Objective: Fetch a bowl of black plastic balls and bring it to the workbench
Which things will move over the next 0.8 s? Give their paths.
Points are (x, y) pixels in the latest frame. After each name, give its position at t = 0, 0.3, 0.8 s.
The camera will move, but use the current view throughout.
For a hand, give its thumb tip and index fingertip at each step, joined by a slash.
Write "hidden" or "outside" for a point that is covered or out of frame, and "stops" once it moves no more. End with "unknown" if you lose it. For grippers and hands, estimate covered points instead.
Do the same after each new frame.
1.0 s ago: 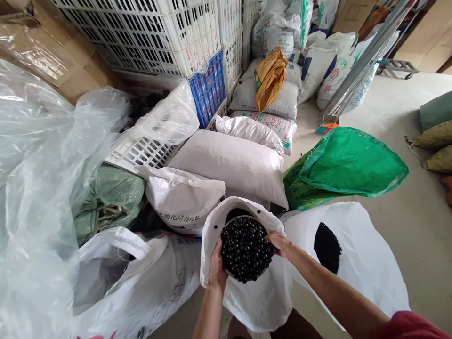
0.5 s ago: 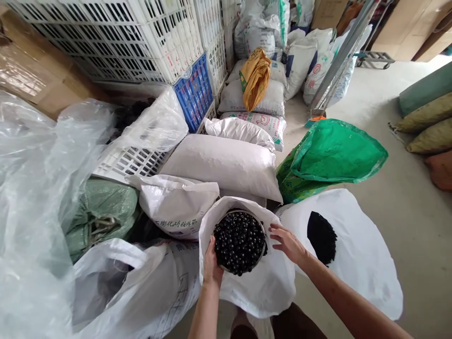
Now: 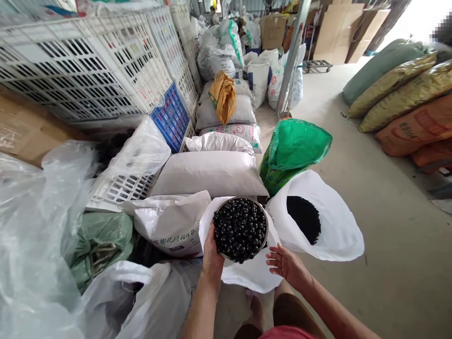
metal bowl of black plastic balls: (240, 229) (235, 236) hidden
right hand: (276, 244)/(270, 248) (277, 241)/(272, 243) (226, 304)/(228, 276)

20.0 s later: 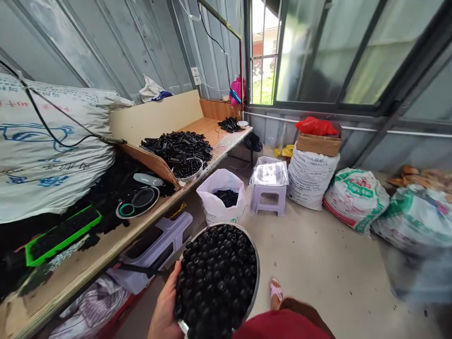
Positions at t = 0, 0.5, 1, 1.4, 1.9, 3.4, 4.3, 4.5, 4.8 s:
metal bowl of black plastic balls: (218, 281) (218, 192) (208, 173) (202, 171) (199, 162) (195, 161) (195, 160) (196, 159) (199, 160)
left hand: (189, 265)/(196, 256) (199, 189)/(203, 186) (191, 172)/(194, 171) (185, 174)/(186, 174) (191, 173)/(191, 174) (181, 170)/(182, 176) (188, 167)/(186, 174) (187, 167)/(186, 176) (190, 174)/(191, 178)

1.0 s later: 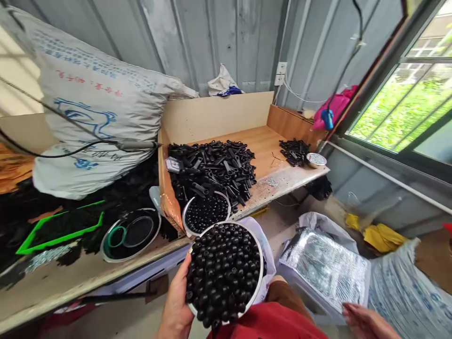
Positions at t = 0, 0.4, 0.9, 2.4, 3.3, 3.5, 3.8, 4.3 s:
metal bowl of black plastic balls: (225, 273) (220, 246) (227, 216) (223, 208) (223, 210) (224, 209) (228, 211) (220, 213)
left hand: (198, 258)/(206, 250) (193, 244)/(197, 238) (208, 231)/(209, 226) (197, 220)/(197, 222) (208, 222)/(202, 225) (206, 221)/(201, 227) (206, 230)/(207, 231) (197, 228)/(203, 221)

